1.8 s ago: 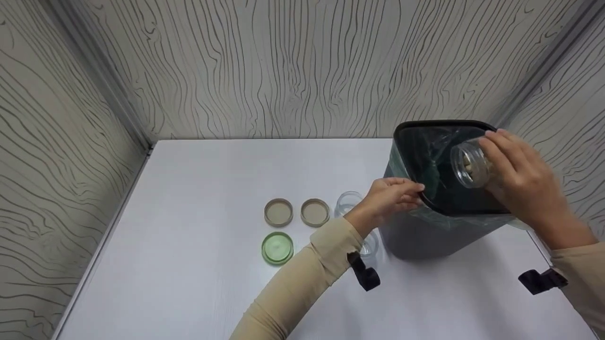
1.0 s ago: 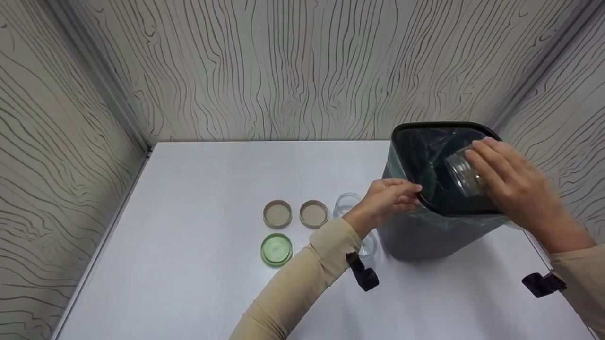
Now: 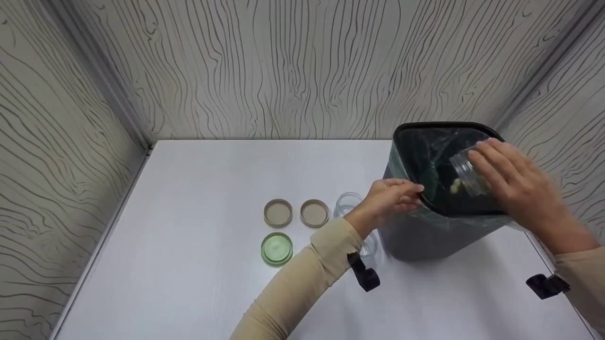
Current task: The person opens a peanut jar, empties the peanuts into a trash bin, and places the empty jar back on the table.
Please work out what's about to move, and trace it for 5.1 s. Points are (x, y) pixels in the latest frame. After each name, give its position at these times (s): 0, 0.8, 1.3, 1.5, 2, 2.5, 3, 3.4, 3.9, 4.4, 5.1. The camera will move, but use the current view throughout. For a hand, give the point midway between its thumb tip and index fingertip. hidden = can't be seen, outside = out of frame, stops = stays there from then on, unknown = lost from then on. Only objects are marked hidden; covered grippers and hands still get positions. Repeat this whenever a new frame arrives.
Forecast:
left hand: (428, 198) (426, 198) (427, 197) (426, 197) (424, 197) (417, 199) (409, 202) (397, 207) (378, 207) (369, 217) (350, 231)
right hand: (487, 170) (485, 172) (487, 173) (489, 172) (494, 178) (495, 179) (494, 182) (494, 183) (491, 186) (485, 184) (481, 190)

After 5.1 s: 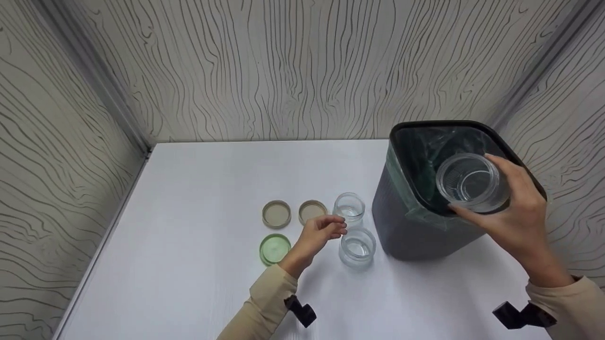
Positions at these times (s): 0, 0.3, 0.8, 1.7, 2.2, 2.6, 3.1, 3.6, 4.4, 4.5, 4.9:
clear peanut jar: (472, 182) (473, 181) (462, 181) (438, 187) (418, 193) (399, 202) (376, 218) (367, 224) (349, 243) (349, 244) (340, 248)
left hand: (349, 231) (341, 232) (330, 232) (317, 235) (312, 235) (306, 237) (298, 238) (296, 239) (293, 238) stops
right hand: (478, 189) (476, 190) (466, 192) (441, 197) (421, 202) (402, 209) (380, 226) (373, 232) (355, 252) (354, 253) (345, 255)

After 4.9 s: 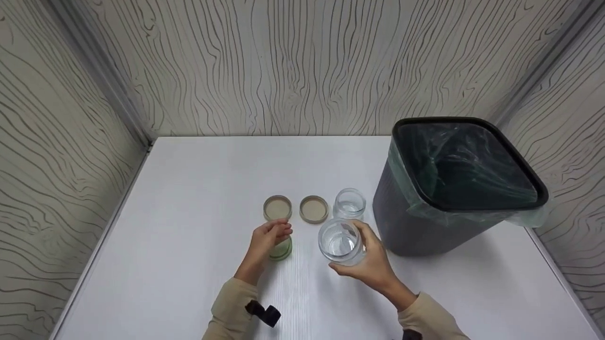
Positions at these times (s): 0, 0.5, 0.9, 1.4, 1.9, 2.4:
clear peanut jar: (340, 243) (327, 247) (321, 249) (318, 247) (314, 246) hidden
left hand: (292, 232) (282, 228) stops
right hand: (345, 250) (331, 255) (326, 258) (323, 257) (320, 256) unknown

